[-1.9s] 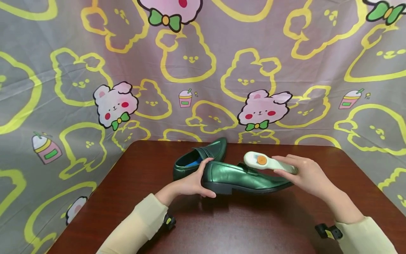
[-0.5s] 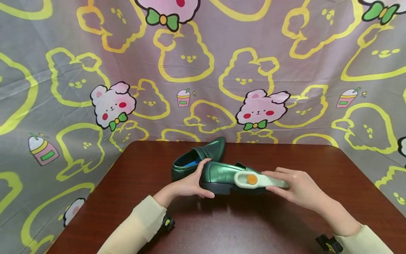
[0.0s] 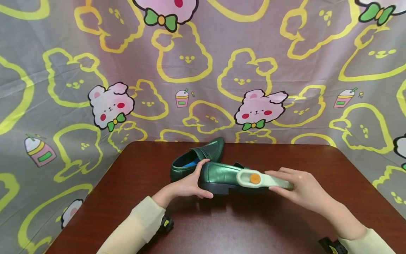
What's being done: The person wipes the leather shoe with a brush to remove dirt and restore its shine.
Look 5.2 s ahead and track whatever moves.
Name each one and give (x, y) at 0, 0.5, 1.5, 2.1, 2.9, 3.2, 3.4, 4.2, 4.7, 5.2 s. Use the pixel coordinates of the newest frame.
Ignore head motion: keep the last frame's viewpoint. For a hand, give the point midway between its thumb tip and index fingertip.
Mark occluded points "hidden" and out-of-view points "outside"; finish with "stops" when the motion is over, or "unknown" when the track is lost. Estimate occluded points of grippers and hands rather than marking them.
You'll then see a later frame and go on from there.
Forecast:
green leather loafer: (234, 178) (241, 179) (241, 181) (242, 181) (241, 180) (241, 181) (241, 181) (242, 182) stops
pale green brush with orange button: (263, 181) (278, 170) (288, 174) (293, 173) (300, 178) (302, 176) (283, 189) (299, 175) (296, 177) (309, 175)
right hand: (269, 182) (283, 174) (291, 178) (297, 178) (303, 182) (305, 181) (289, 192) (303, 180) (300, 181) (314, 178)

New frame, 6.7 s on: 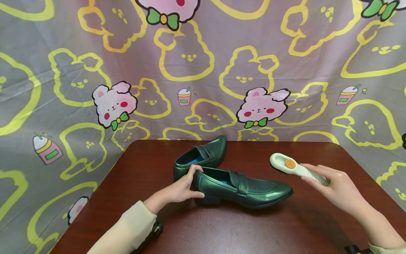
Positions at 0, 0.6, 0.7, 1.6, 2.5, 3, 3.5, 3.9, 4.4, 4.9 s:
pale green brush with orange button: (298, 169) (301, 171) (301, 171) (262, 173) (250, 167) (257, 184) (263, 174) (263, 195) (266, 189) (265, 190)
right hand: (303, 173) (305, 176) (306, 176) (265, 175) (254, 172) (259, 185) (266, 177) (267, 195) (270, 190) (268, 189)

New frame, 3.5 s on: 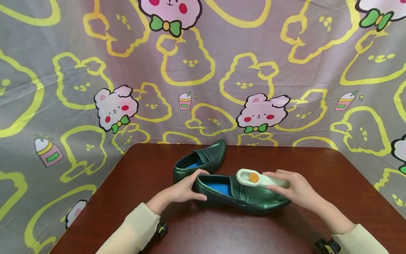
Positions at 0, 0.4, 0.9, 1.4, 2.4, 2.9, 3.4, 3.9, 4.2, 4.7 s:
pale green brush with orange button: (262, 180) (262, 201) (266, 195) (264, 196) (261, 176) (266, 179) (268, 190) (273, 179) (269, 185) (270, 181)
right hand: (265, 183) (266, 200) (269, 196) (267, 195) (264, 179) (270, 183) (272, 192) (275, 183) (272, 186) (272, 184)

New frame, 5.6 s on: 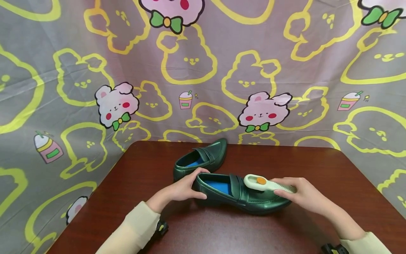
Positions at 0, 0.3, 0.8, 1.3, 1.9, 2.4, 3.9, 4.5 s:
pale green brush with orange button: (269, 184) (275, 176) (270, 188) (270, 207) (279, 201) (289, 192) (311, 192) (313, 196)
right hand: (272, 187) (278, 180) (273, 191) (274, 208) (282, 203) (291, 197) (313, 197) (317, 198)

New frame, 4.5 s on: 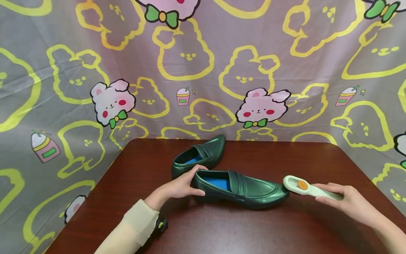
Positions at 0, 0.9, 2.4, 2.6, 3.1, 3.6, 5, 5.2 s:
pale green brush with orange button: (311, 190) (288, 176) (270, 180) (269, 172) (259, 175) (253, 170) (265, 168) (273, 171)
right hand: (314, 192) (291, 179) (274, 182) (274, 176) (263, 177) (257, 172) (268, 172) (276, 175)

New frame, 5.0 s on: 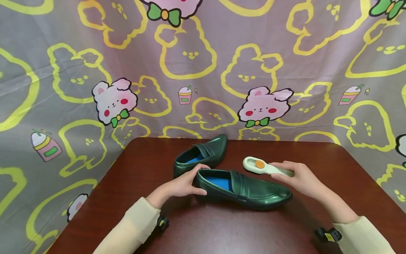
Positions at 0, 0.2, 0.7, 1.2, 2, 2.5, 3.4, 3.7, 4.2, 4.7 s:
pale green brush with orange button: (267, 168) (275, 170) (286, 173) (293, 175) (298, 175) stops
left hand: (208, 180) (208, 180) (209, 168) (211, 172) (210, 184) (210, 191) (215, 181) (210, 188) (207, 191) (208, 184)
right hand: (270, 172) (278, 174) (290, 177) (296, 179) (302, 179) stops

